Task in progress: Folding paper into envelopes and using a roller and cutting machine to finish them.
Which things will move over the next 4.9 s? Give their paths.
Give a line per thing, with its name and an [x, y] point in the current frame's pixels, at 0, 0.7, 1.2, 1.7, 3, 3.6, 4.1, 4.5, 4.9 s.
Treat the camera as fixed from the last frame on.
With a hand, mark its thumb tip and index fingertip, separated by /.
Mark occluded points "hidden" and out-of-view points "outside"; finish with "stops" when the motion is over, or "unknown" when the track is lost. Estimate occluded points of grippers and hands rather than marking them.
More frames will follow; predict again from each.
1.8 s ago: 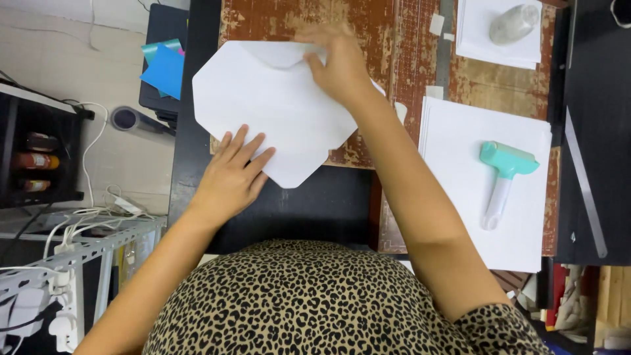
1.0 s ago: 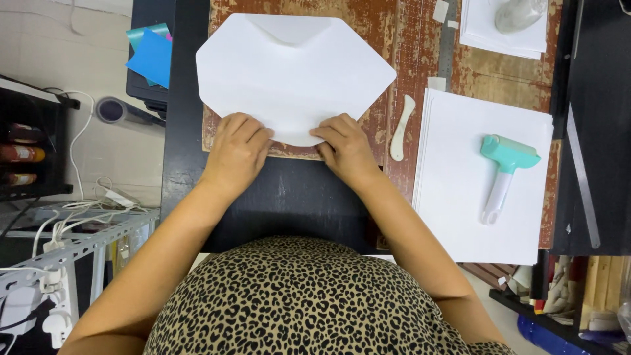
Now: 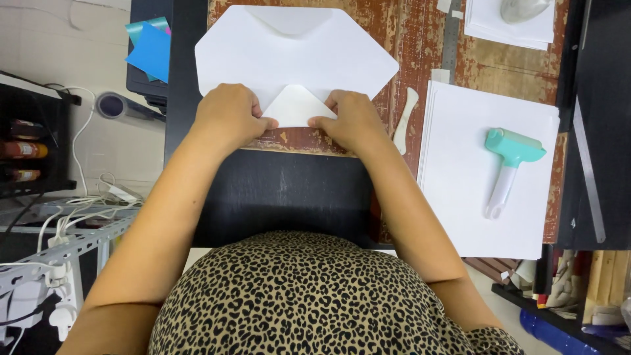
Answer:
white paper envelope: [294, 67] [296, 71] [296, 70] [293, 70] [292, 72] [298, 70] [273, 76] [272, 71] [270, 70]
cream bone folder: [405, 120] [405, 120] [405, 120] [405, 120] [405, 120] [405, 120] [407, 111] [359, 65] [330, 54]
left hand: [272, 125]/[257, 122] [251, 126]/[250, 106] [251, 136]/[255, 128] [260, 130]/[253, 130] [259, 132]/[251, 118] [299, 112]/[294, 81] [318, 79]/[314, 46] [328, 82]/[315, 49] [334, 88]/[311, 43]
right hand: [313, 123]/[326, 112] [337, 125]/[350, 108] [304, 140]/[310, 123] [296, 125]/[309, 114] [296, 130]/[316, 87] [350, 120]/[346, 79] [398, 117]/[408, 85] [356, 67]/[355, 44] [343, 60]/[329, 34]

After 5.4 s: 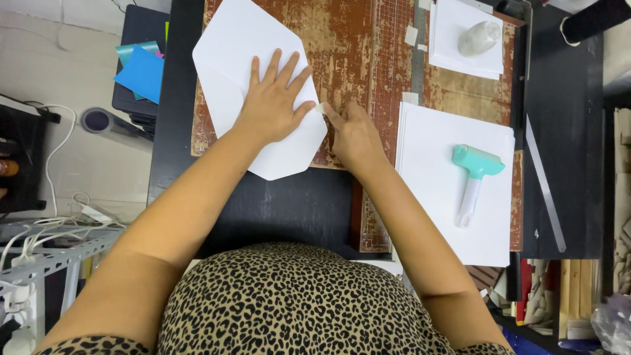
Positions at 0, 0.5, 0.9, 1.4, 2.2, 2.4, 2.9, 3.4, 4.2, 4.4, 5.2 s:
white paper envelope: [258, 89] [259, 88] [277, 92] [259, 96] [270, 104] [278, 107] [292, 103] [291, 88] [293, 97] stops
cream bone folder: [331, 120] [357, 130] [403, 123] [408, 132] stops
left hand: [314, 101]/[310, 66] [316, 102]/[307, 62] [356, 158]/[337, 102] [264, 170]/[268, 158] [278, 171]/[267, 155] [165, 137]/[150, 111] [233, 147]/[254, 103] [283, 154]/[282, 134] [253, 149]/[249, 136] [252, 143]/[247, 137] [257, 142]/[251, 140]
right hand: [340, 124]/[325, 103] [361, 138]/[350, 115] [401, 129]/[403, 108] [365, 136]/[352, 109] [285, 155]/[278, 149] [333, 125]/[323, 127] [350, 117]/[342, 117] [317, 170]/[320, 130] [333, 146]/[332, 139] stops

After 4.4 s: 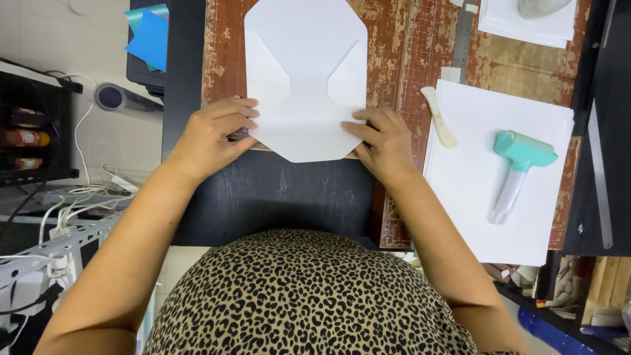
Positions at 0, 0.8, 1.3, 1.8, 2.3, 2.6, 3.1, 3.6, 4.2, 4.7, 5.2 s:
white paper envelope: [306, 79] [308, 76] [303, 75] [312, 63] [312, 67] [344, 97] [348, 113] [361, 94] [346, 140] [346, 146] [295, 59]
left hand: [260, 133]/[254, 127] [265, 132]/[258, 130] [277, 123]/[253, 124] [253, 80]/[245, 100] [283, 83]/[262, 33] [326, 99]/[327, 41] [355, 103]/[346, 87] [316, 104]/[307, 76] [321, 96]/[310, 87] [331, 91]/[330, 94] [335, 134]/[330, 131]
right hand: [348, 133]/[345, 127] [347, 133]/[346, 129] [334, 124]/[350, 121] [360, 109]/[388, 61] [373, 92]/[375, 81] [388, 90]/[391, 83] [400, 90]/[401, 78] [446, 81]/[445, 82] [350, 97]/[348, 87] [353, 93]/[350, 87] [351, 83]/[322, 70]

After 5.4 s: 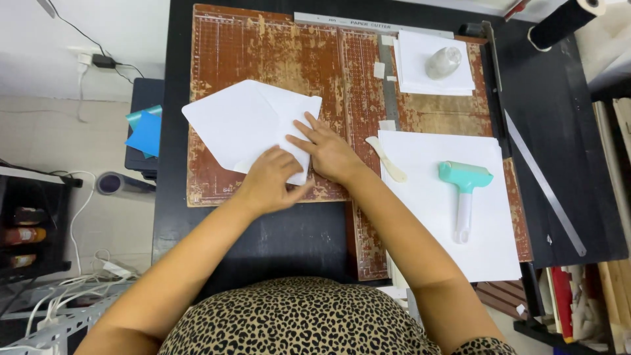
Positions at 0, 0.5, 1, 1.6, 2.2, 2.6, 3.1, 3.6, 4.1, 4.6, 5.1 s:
white paper envelope: [261, 128] [257, 129] [255, 132] [254, 136] [250, 138] [250, 137] [249, 137] [251, 138] [250, 139] [259, 148] [267, 156]
cream bone folder: [385, 159] [385, 159] [366, 147] [344, 133] [304, 120] [311, 149] [327, 190] [323, 183] [306, 108] [346, 130] [351, 138]
left hand: [311, 183]/[300, 173] [309, 155]/[308, 124] [303, 152]/[310, 127] [309, 139]/[297, 111] [307, 138]/[295, 108] [304, 136]/[295, 107] [309, 141]/[296, 107] [302, 137]/[296, 108] [304, 143]/[293, 112] [300, 138]/[270, 89] [239, 131]/[217, 94]
right hand: [313, 145]/[288, 138] [313, 143]/[298, 122] [329, 128]/[331, 99] [350, 157]/[350, 126] [317, 130]/[310, 109] [322, 161]/[316, 137] [335, 203]/[327, 176] [329, 195]/[324, 168] [311, 117]/[305, 99] [352, 145]/[344, 124] [293, 205]/[284, 186]

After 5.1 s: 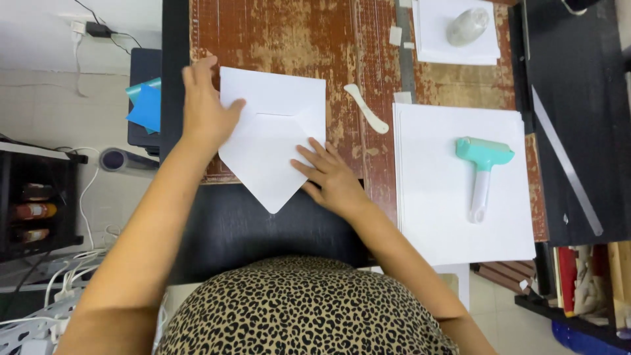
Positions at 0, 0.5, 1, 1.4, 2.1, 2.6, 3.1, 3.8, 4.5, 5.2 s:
white paper envelope: [272, 130] [279, 133] [274, 152] [283, 179] [298, 221] [313, 215] [315, 197] [313, 190] [316, 215] [302, 202]
left hand: [242, 102]/[217, 61] [217, 155]/[224, 156] [249, 172]/[188, 132] [315, 187]/[305, 121] [323, 201]/[308, 193] [288, 220]/[292, 185] [272, 175]/[268, 172] [284, 173]/[289, 173] [292, 177]/[284, 164] [273, 182]/[258, 175]
right hand: [300, 183]/[291, 162] [339, 142]/[351, 104] [316, 157]/[316, 147] [321, 169]/[318, 162] [324, 187]/[329, 157] [349, 173]/[350, 164] [370, 164]/[373, 158] [288, 174]/[284, 161] [296, 169]/[291, 170] [326, 204]/[322, 185]

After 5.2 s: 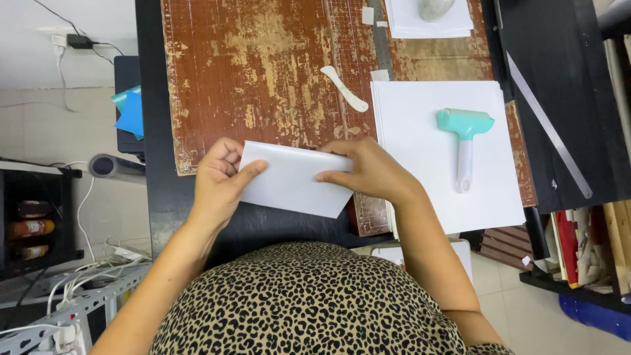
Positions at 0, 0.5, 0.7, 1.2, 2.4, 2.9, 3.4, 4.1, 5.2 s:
white paper envelope: [294, 179] [272, 106] [257, 97] [252, 90] [257, 89] [252, 95] stops
cream bone folder: [344, 90] [344, 90] [344, 90] [344, 90] [344, 90] [344, 90] [352, 89] [314, 86] [290, 70]
left hand: [264, 162]/[249, 156] [262, 137]/[274, 133] [260, 132]/[268, 125] [273, 149]/[273, 122] [283, 125]/[265, 77] [278, 123]/[280, 88] [287, 100]/[271, 73] [288, 100]/[287, 66] [288, 99]/[273, 64]
right hand: [317, 179]/[312, 161] [319, 99]/[311, 61] [291, 126]/[287, 97] [283, 139]/[271, 110] [275, 120]/[266, 82] [281, 98]/[269, 82] [357, 104]/[355, 77] [301, 110]/[309, 97] [297, 88]/[286, 59]

